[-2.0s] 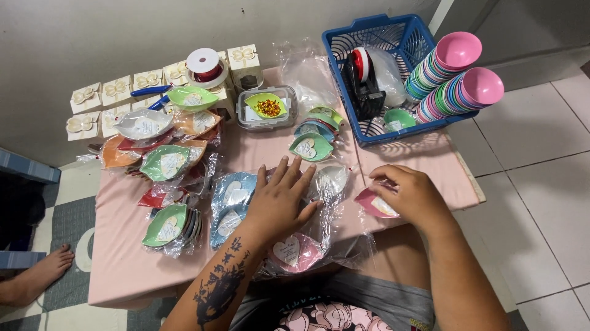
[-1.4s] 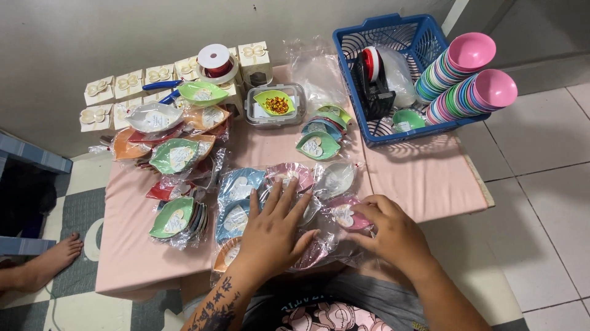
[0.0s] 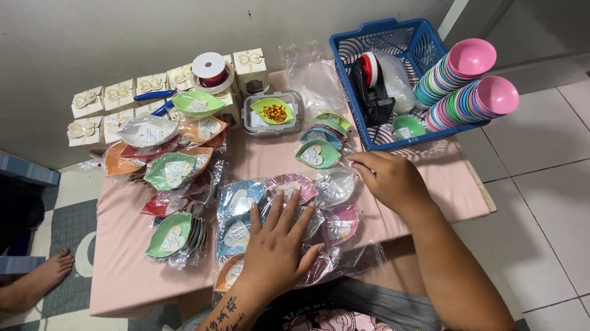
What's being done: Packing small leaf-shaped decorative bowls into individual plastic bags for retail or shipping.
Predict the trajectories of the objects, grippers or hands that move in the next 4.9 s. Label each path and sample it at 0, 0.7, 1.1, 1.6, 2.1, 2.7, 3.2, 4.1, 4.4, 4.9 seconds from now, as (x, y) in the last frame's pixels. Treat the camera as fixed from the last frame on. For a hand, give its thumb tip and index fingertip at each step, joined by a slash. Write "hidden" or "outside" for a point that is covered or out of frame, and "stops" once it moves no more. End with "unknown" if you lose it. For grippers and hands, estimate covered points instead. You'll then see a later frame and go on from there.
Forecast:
green leaf-shaped bowl: (318, 154) (317, 142) (398, 181) (363, 236) (352, 247) (353, 244) (360, 240) (368, 251) (367, 251) (354, 252)
left hand: (321, 244)/(309, 204) (321, 244)/(310, 205) (318, 230)/(308, 192) (325, 240)/(319, 207) (341, 270)/(336, 224) (339, 258)/(341, 233) (362, 260)/(359, 255) (362, 262)/(375, 244) (358, 256)/(372, 244) (337, 239)/(336, 199)
right hand: (359, 167)/(353, 157) (341, 141)/(343, 137) (423, 179)/(426, 177) (388, 224)/(384, 226) (374, 234)/(376, 228) (377, 236)/(372, 221) (379, 235)/(375, 228) (381, 256)/(383, 251) (384, 249)/(381, 247) (391, 227)/(383, 222)

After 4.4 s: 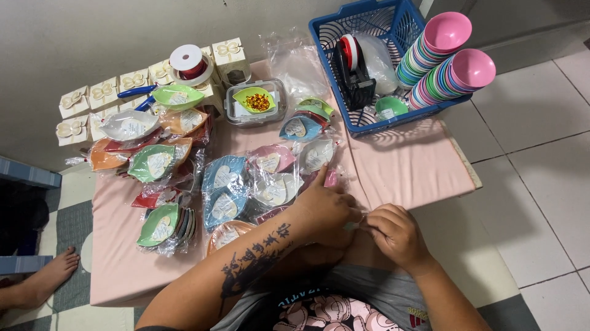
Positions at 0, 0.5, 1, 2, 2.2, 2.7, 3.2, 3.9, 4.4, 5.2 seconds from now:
green leaf-shaped bowl: (348, 226) (332, 225) stops
blue leaf-shaped bowl: (301, 129) (301, 129) (296, 130) (364, 156) (348, 162) (336, 172) (323, 163) (320, 155) stops
left hand: (342, 233)/(356, 221) (317, 216)/(314, 178) (304, 206)/(294, 169) (304, 210)/(296, 172) (305, 211)/(299, 173) (308, 211)/(301, 170) (309, 188)/(310, 154) (307, 183)/(308, 155) stops
right hand: (367, 225)/(364, 223) (369, 202)/(362, 197) (317, 119)/(314, 120) (387, 152)/(387, 143) (369, 157)/(370, 150) (360, 165)/(357, 159) (339, 163)/(338, 144) (336, 176)/(335, 173) (328, 179)/(318, 153) (351, 137)/(344, 132)

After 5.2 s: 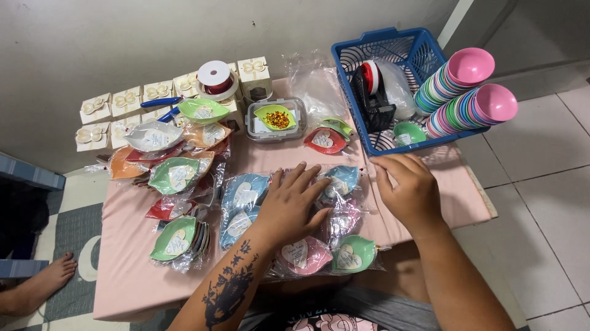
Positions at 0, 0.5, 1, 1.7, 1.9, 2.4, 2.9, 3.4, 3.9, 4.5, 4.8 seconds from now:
red leaf-shaped bowl: (324, 141) (322, 143) (323, 145) (320, 154) (318, 152) (324, 145) (326, 154) (301, 153) (324, 136) (396, 201) (360, 221)
green leaf-shaped bowl: (336, 131) hidden hidden hidden (315, 138) (317, 135) (311, 152) (298, 164) (317, 160) (339, 156) (339, 156)
left hand: (329, 209)/(330, 179) (328, 209)/(329, 181) (328, 208)/(330, 180) (329, 208)/(330, 180) (329, 208)/(330, 180) (328, 208)/(329, 179) (313, 184)/(299, 140) (299, 172)/(286, 138) (306, 179)/(307, 161) (332, 232)/(332, 196) (325, 231)/(333, 201)
right hand: (376, 165)/(370, 160) (337, 127)/(338, 129) (335, 134)/(338, 133) (322, 139)/(319, 134) (327, 133)/(325, 131) (330, 129)/(330, 129) (330, 129)/(325, 127) (318, 166)/(312, 159) (336, 150)/(333, 144) (412, 221)/(407, 216) (378, 236)/(369, 229)

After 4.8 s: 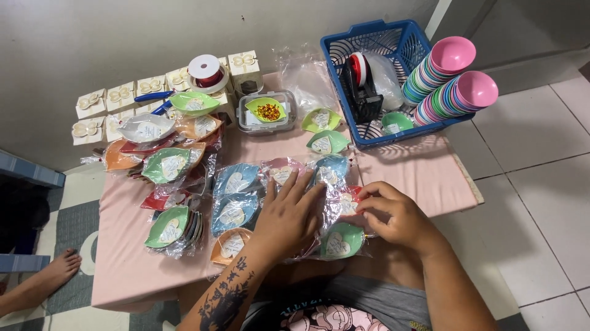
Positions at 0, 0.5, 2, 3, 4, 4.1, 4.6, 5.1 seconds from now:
red leaf-shaped bowl: (348, 202) (333, 199) (335, 194) stops
green leaf-shaped bowl: (328, 142) (328, 142) (375, 158) (347, 234) (340, 230) (341, 229) (345, 230) (346, 228)
left hand: (314, 212)/(322, 183) (325, 217)/(326, 194) (333, 237)/(331, 197) (338, 253)/(326, 207) (344, 251)/(333, 200) (343, 248)/(337, 202) (337, 243)/(334, 208) (339, 232)/(326, 189)
right hand: (367, 216)/(358, 211) (355, 214)/(343, 208) (402, 161)/(386, 151) (363, 234)/(369, 213) (356, 223)/(353, 224) (355, 222)/(351, 222) (355, 225)/(352, 212) (371, 166)/(365, 154)

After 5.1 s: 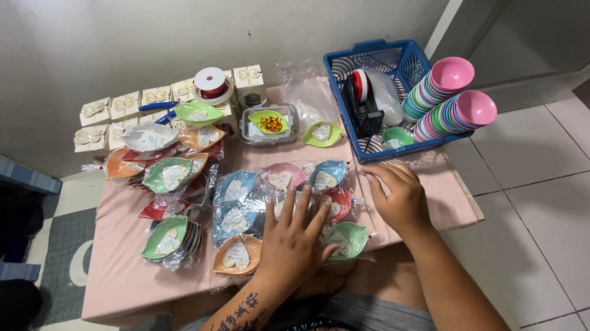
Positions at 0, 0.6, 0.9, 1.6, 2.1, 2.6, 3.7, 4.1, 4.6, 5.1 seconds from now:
lime leaf-shaped bowl: (322, 134) (316, 138) (340, 126) (354, 174) (334, 176) (334, 176) (338, 175) (336, 174) (330, 171) (331, 170)
left hand: (339, 245)/(326, 202) (336, 241)/(320, 197) (336, 241)/(321, 200) (334, 245)/(320, 202) (335, 246)/(321, 202) (322, 163)/(324, 148) (324, 162)/(335, 154) (334, 162)/(336, 159) (324, 192)/(321, 157) (320, 182)/(321, 156)
right hand: (372, 180)/(366, 168) (323, 122)/(328, 123) (365, 122)/(359, 110) (376, 169)/(375, 164) (353, 171)/(347, 159) (356, 193)/(348, 181) (370, 179)/(351, 175) (364, 176)/(347, 174) (349, 180)/(342, 174) (340, 186)/(331, 187)

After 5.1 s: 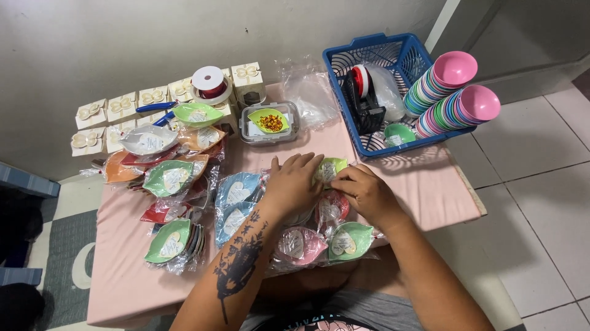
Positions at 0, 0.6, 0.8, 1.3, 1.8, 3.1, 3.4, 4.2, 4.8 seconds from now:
red-topped stack of wrapped leaf bowls: (163, 211) (163, 211) (163, 211) (163, 211) (163, 211) (163, 211) (163, 211) (160, 221) (148, 230)
left hand: (320, 183)/(321, 156) (327, 181)/(322, 156) (327, 187)/(324, 156) (326, 237)/(324, 215) (324, 258)/(314, 218) (130, 285)/(114, 265) (154, 274)/(145, 261) (139, 235)/(124, 221) (131, 243)/(126, 232)
right hand: (340, 187)/(332, 188) (358, 180)/(352, 167) (366, 192)/(362, 179) (359, 207)/(352, 188) (373, 251)/(376, 226) (394, 208)/(385, 197) (392, 208)/(384, 198) (387, 209)/(380, 201) (384, 209)/(377, 201)

